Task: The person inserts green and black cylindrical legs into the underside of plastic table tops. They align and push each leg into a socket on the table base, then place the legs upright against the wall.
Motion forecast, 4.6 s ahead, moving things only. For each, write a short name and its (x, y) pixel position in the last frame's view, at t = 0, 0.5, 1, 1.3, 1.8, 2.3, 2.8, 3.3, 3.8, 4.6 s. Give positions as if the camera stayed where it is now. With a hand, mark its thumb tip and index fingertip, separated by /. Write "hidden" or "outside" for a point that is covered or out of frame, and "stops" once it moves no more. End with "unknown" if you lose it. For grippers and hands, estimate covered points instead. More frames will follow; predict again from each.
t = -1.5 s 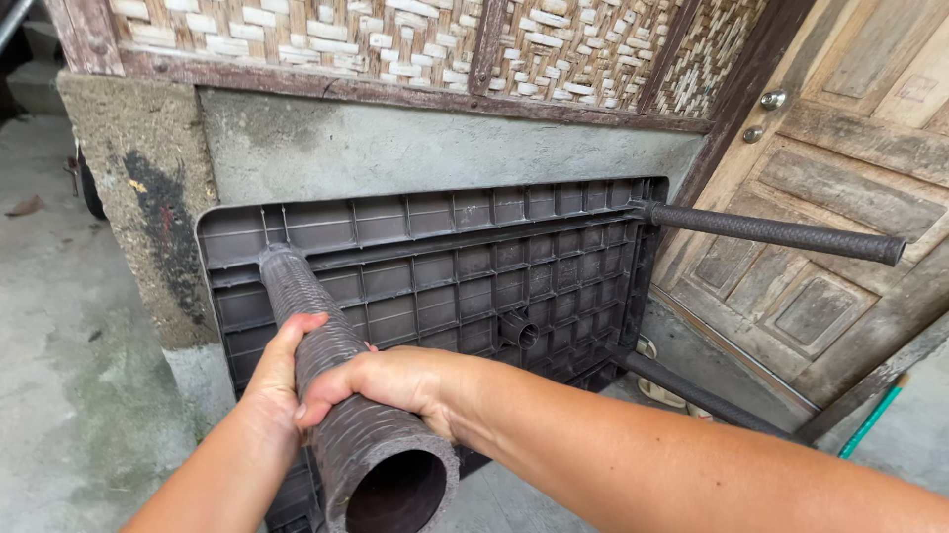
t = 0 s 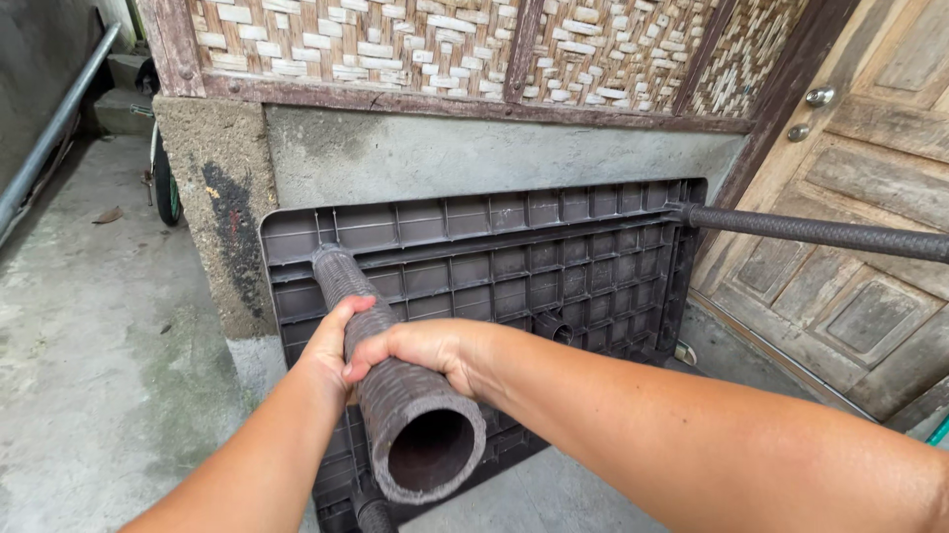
left hand: (371, 297)/(391, 319) (375, 296)/(389, 315) (393, 301)/(404, 333) (392, 294)/(408, 325) (334, 309)/(383, 347) (355, 328)/(390, 367) (366, 382)/(391, 409) (365, 475)/(368, 486) (317, 453)/(320, 461) (365, 471)/(370, 483)
right hand: (356, 369)/(359, 386) (363, 362)/(362, 385) (377, 363)/(371, 382) (378, 350)/(371, 384) (411, 325)/(395, 379) (422, 328)/(379, 385) (460, 380)/(416, 428) (400, 486)/(401, 500) (326, 478)/(335, 486) (367, 513)/(383, 508)

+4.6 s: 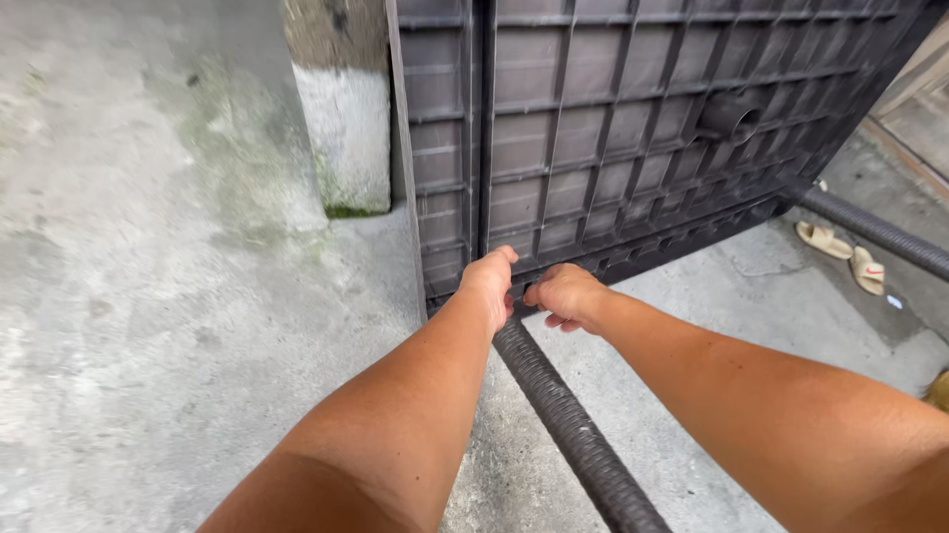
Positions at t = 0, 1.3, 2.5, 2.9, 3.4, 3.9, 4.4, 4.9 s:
black woven-texture table leg: (572, 429) (580, 425) (562, 405) (566, 404) (576, 409) (569, 400) (570, 415) (563, 411)
left hand: (513, 254)/(508, 271) (518, 300)/(528, 311) (531, 307)/(520, 323) (533, 306)/(522, 320) (541, 310)/(512, 334) (534, 307)/(512, 321) (520, 299)/(533, 314) (519, 297)/(531, 315)
right hand: (525, 300)/(536, 298) (511, 376)/(539, 343) (519, 360)/(525, 371) (518, 360)/(525, 368) (538, 346)/(525, 367) (534, 347)/(533, 371) (506, 380)/(558, 342) (519, 381)/(549, 346)

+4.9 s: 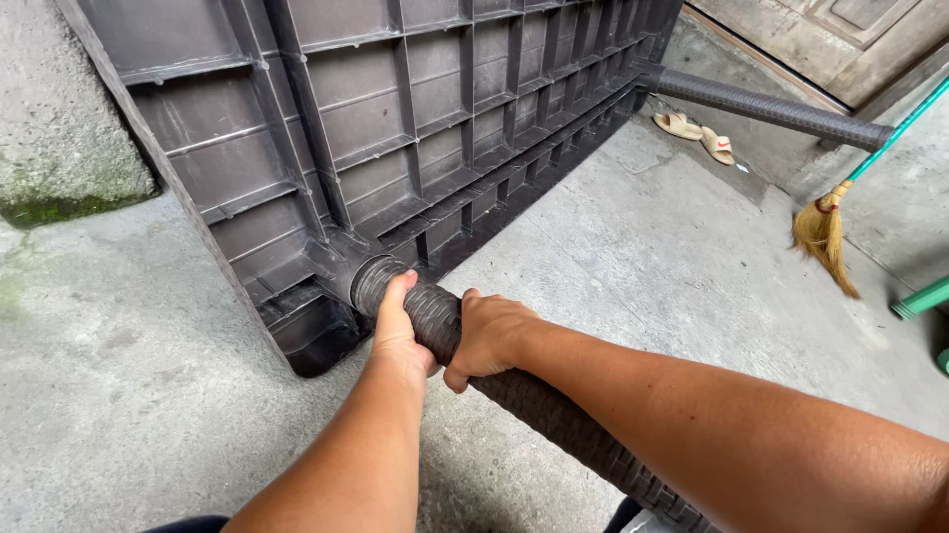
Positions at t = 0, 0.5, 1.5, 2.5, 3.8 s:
black woven-texture table leg: (541, 407) (533, 398) (517, 399) (514, 372) hidden
left hand: (413, 271)/(437, 292) (414, 272)/(434, 296) (411, 275)/(436, 291) (439, 275)/(419, 293) outside
right hand: (462, 392)/(481, 324) (461, 388)/(479, 318) (448, 388)/(468, 315) (428, 314)/(456, 291) unknown

